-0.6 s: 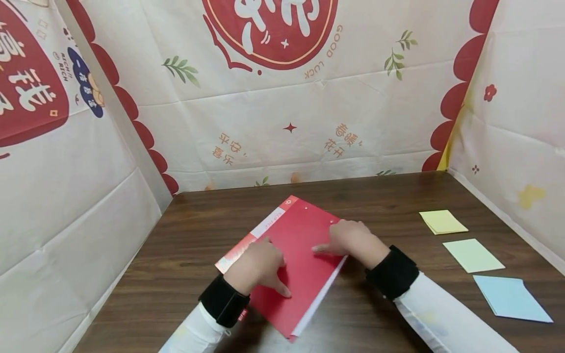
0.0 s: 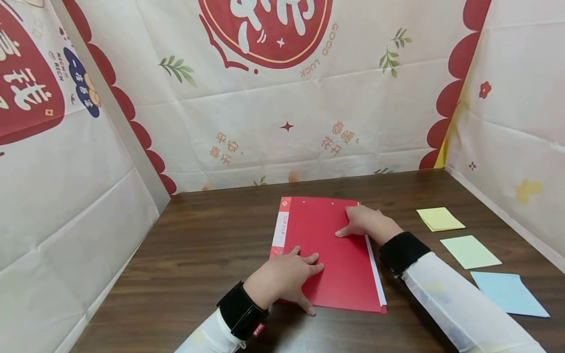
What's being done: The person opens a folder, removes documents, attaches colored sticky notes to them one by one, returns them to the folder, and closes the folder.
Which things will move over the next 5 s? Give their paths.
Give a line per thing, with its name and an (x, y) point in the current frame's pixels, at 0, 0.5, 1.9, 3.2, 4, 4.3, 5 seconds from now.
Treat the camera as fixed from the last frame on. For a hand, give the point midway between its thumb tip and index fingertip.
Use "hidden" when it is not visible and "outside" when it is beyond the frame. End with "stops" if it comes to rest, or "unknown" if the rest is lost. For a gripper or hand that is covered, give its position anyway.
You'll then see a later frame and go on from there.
red folder: (327, 253) (327, 250) (315, 228) (270, 242) (272, 230) stops
left hand: (330, 291) (327, 300) (343, 249) (269, 255) (298, 255) (299, 262) (297, 260)
right hand: (351, 226) (353, 237) (361, 244) stops

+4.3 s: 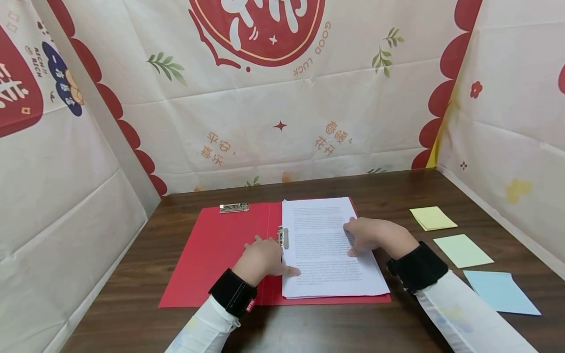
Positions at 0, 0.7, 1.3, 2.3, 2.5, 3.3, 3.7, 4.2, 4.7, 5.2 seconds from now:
left hand: (294, 265) (292, 262) (292, 264) (295, 262) (295, 262) (292, 264) (293, 262) (293, 264) (292, 262) (212, 247)
right hand: (356, 244) (356, 243) (308, 228) (290, 246) (291, 247) (287, 213) (293, 219) (308, 228) (323, 267) (322, 268)

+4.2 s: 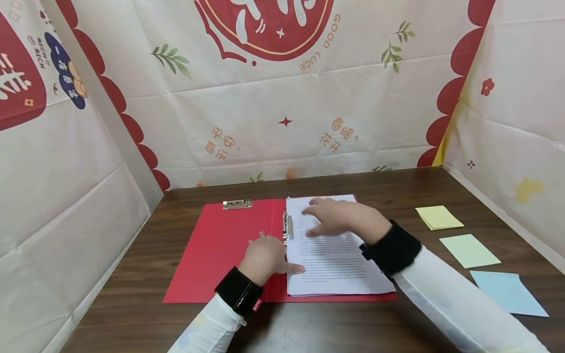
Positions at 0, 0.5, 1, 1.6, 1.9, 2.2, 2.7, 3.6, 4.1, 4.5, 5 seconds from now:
red folder: (272, 230) (272, 230) (272, 230) (273, 247) (253, 246) (202, 247) (141, 250) stops
stack of printed white documents: (332, 245) (332, 245) (332, 245) (332, 242) (340, 243) (339, 244) (338, 244) (342, 259) (331, 258) stops
left hand: (298, 262) (297, 260) (216, 244) (205, 250) (175, 238) (123, 214) (79, 204) (329, 272) (320, 272) (321, 265) (320, 270)
right hand: (314, 226) (329, 265) (328, 267) (328, 267) (333, 267) (334, 268) (334, 267) (340, 279) (360, 241) (368, 246) (370, 249)

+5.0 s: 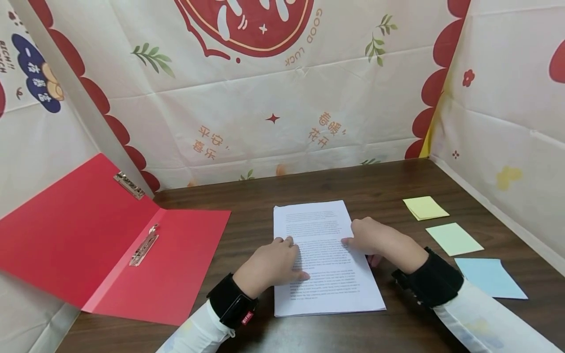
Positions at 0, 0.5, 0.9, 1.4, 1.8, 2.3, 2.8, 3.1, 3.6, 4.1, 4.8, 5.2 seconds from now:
yellow sticky note pad: (426, 208) (426, 208) (426, 208) (425, 208) (390, 202) (337, 194) (312, 214) (310, 215) (302, 217) (302, 224) (294, 214) (276, 201)
single yellow sticky note: hidden hidden hidden hidden hidden hidden hidden hidden hidden (303, 215) (327, 180) (296, 258)
left hand: (310, 265) (310, 266) (310, 265) (310, 266) (310, 263) (311, 216) (306, 209) (304, 209) (303, 209) (306, 208) (294, 200) (277, 189)
right hand: (359, 242) (364, 231) (432, 195) (438, 205) unknown

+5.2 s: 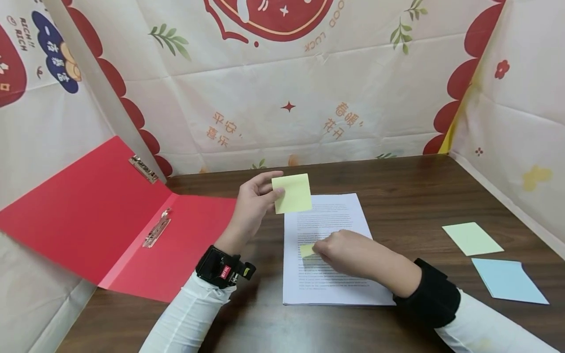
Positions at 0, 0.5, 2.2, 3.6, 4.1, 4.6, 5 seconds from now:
yellow sticky note pad: (292, 193) (285, 188) (277, 181) stops
single yellow sticky note: (309, 251) (313, 259) (329, 259) (328, 264) stops
green sticky note pad: (472, 238) (472, 238) (472, 238) (472, 238) (455, 240) (426, 242) (377, 246)
right hand: (330, 255) (329, 265) (328, 270) (405, 216) unknown

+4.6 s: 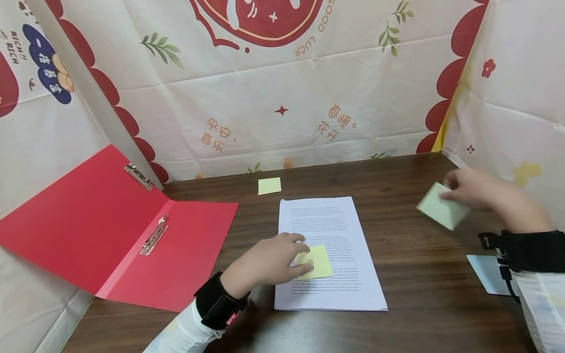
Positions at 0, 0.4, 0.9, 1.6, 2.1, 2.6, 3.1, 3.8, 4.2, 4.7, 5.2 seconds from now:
green sticky note pad: (379, 243) (334, 248) (317, 241) (314, 234) (314, 239) (307, 238) (309, 237) (312, 236) (298, 168) (302, 176) (300, 178)
single green sticky note: hidden hidden hidden hidden (316, 219) (301, 215) (303, 218) (308, 215) (324, 198) (325, 198) (327, 195)
left hand: (321, 259) (340, 211) (326, 209) (322, 197) (333, 220) (322, 217) (327, 208) (321, 205) (302, 159) (306, 162) (312, 151)

